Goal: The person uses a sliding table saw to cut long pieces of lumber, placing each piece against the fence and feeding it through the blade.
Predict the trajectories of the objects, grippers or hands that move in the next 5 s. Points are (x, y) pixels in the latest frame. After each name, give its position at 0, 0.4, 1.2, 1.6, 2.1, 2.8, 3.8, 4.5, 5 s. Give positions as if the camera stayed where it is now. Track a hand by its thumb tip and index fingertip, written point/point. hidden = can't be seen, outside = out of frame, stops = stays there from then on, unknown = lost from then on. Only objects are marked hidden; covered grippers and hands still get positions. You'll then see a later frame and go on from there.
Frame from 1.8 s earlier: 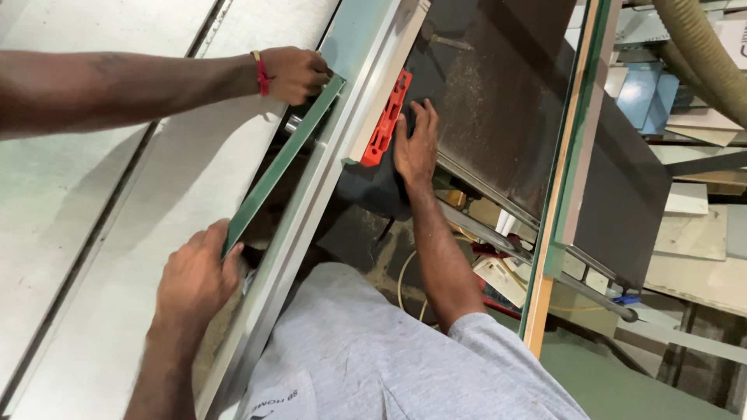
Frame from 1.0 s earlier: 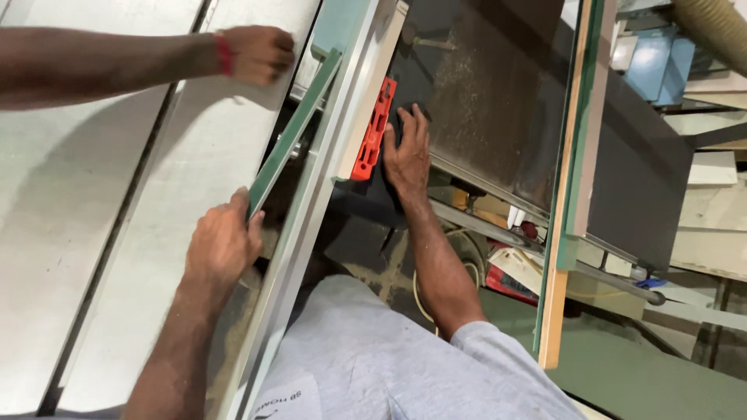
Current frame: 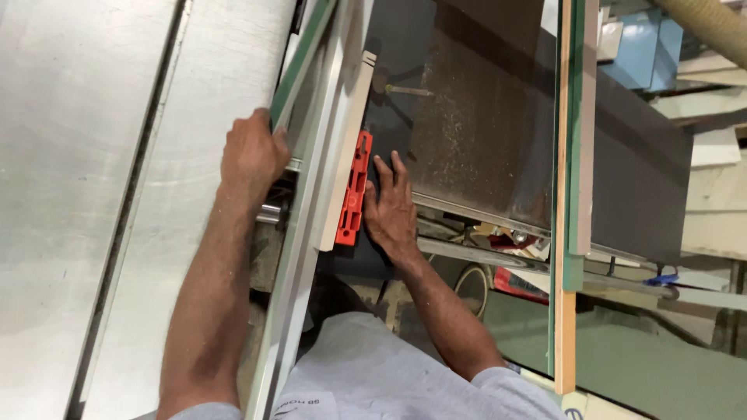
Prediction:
green and white push stick: (303, 52) outside (265, 211) (89, 240) (95, 331) (207, 267) (279, 247) (351, 244) (350, 239)
left hand: (282, 134)/(267, 120) (315, 47)/(302, 36) (261, 306)/(239, 292) (171, 332)/(165, 323) (198, 395)/(177, 387) (255, 367)/(225, 350) (298, 363)/(268, 332) (330, 370)/(310, 346) (326, 356)/(308, 341)
right hand: (368, 183)/(380, 160) (366, 184)/(379, 159) (366, 181)/(379, 161) (367, 182)/(379, 162) (363, 194)/(373, 168) (366, 196)/(372, 174) (367, 261)/(346, 211) (348, 251)/(324, 236) (346, 256)/(322, 245)

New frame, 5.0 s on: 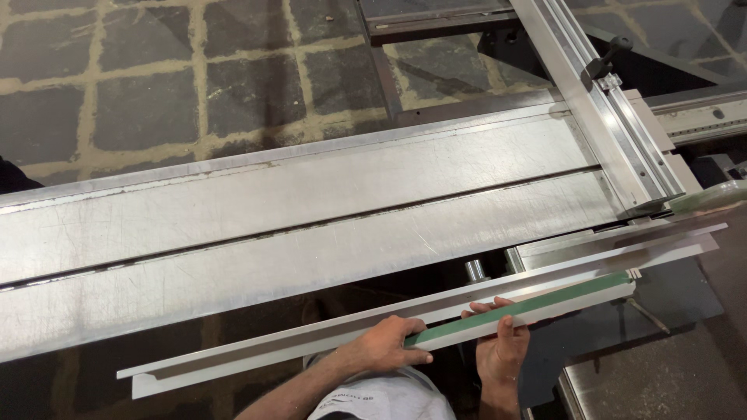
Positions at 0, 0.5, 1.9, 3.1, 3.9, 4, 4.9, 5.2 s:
green and white push stick: (522, 309) (516, 310) (536, 326) (523, 311) (523, 317) (523, 320) (533, 305) (470, 284)
long blue laminated board: hidden hidden (377, 248) (480, 272) (540, 247) (548, 244) (524, 251) (524, 251)
left hand: (428, 362)/(421, 347) (428, 359)/(421, 345) (424, 331)/(426, 309) (428, 278)/(414, 273) (462, 256)/(459, 255) (469, 253)/(469, 251) (445, 366)/(434, 355) (392, 335)/(386, 321)
right hand: (508, 317)/(496, 300) (503, 316)/(492, 300) (550, 330)/(521, 304) (551, 307)/(512, 285) (555, 310)/(515, 286) (555, 313)/(517, 288) (560, 318)/(528, 286) (559, 330)/(539, 308)

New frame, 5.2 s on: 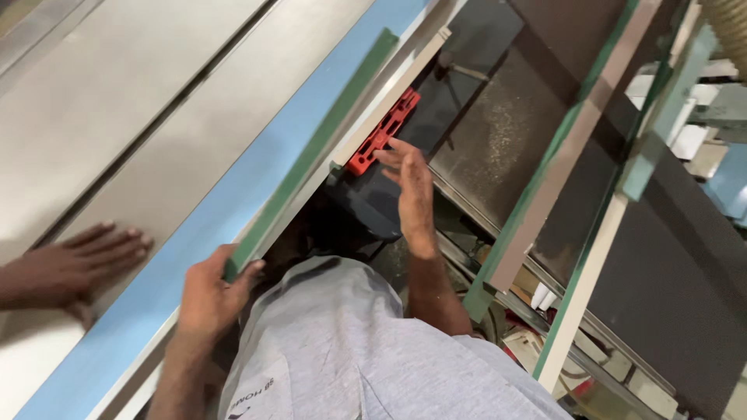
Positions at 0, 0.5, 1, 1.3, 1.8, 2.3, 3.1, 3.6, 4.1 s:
green and white push stick: (310, 155) (239, 165) (272, 179) (275, 176) (268, 184) (286, 178) (340, 102) (397, 16) outside
long blue laminated board: (239, 192) (239, 192) (239, 192) (239, 192) (239, 192) (377, 44) outside outside hidden
left hand: (263, 265)/(249, 253) (208, 266)/(190, 255) (230, 271)/(209, 257) (232, 269)/(217, 263) (227, 270)/(214, 257) (238, 256)/(225, 244) (294, 161)/(272, 166) (354, 74)/(336, 76) (424, 3)/(404, 5)
right hand: (412, 158)/(388, 141) (384, 161)/(389, 147) (394, 157)/(402, 147) (407, 149)/(414, 142) (406, 157)/(410, 149) (406, 158)/(412, 149) (408, 155)/(416, 145) stops

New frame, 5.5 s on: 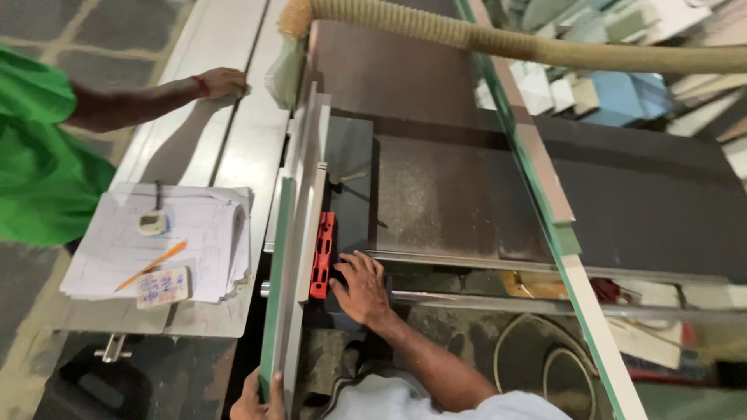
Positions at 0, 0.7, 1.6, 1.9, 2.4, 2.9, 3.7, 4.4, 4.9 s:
green and white push stick: (278, 286) (334, 275) (363, 294) (353, 287) (356, 289) (353, 290) (345, 292) (344, 291) (339, 278)
left hand: (275, 372)/(263, 365) (320, 361)/(307, 352) (332, 359)/(321, 344) (322, 365)/(315, 354) (323, 365)/(314, 355) (322, 368)/(314, 353) (318, 369)/(311, 359) (318, 367)/(310, 357) (307, 372)/(299, 361)
right hand: (333, 284)/(338, 268) (336, 273)/(336, 257) (329, 269)/(331, 260) (331, 267)/(330, 261) (330, 269)/(329, 262) (327, 273)/(326, 266) (324, 275)/(323, 270) stops

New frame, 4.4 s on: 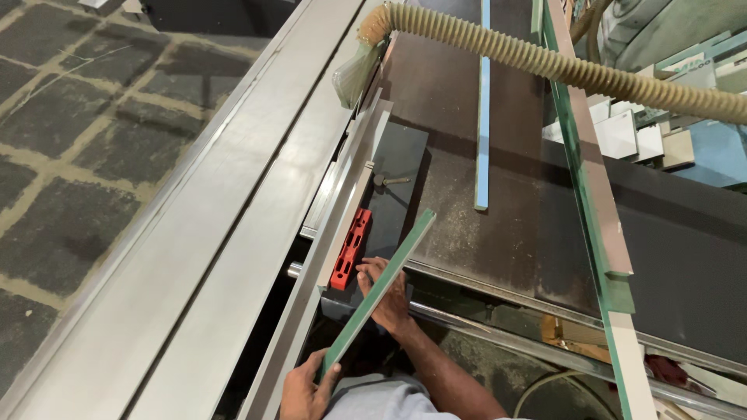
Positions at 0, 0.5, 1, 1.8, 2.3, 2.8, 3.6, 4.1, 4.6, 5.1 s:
green and white push stick: (377, 294) (376, 280) (361, 272) (375, 277) stops
right hand: (359, 273)/(360, 268) (363, 275)/(361, 270) (373, 268)/(378, 259) (370, 271)/(373, 261) (373, 266)/(374, 257) stops

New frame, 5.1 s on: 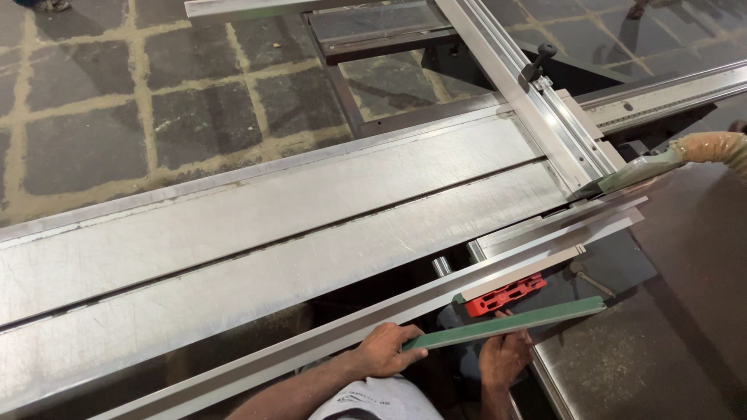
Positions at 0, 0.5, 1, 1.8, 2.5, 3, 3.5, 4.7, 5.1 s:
right hand: (498, 323)/(498, 315) (502, 316)/(496, 314) (501, 318)/(499, 316) (505, 323)/(505, 315) (520, 323)/(508, 313) (522, 341)/(497, 311) (500, 331)/(495, 320) stops

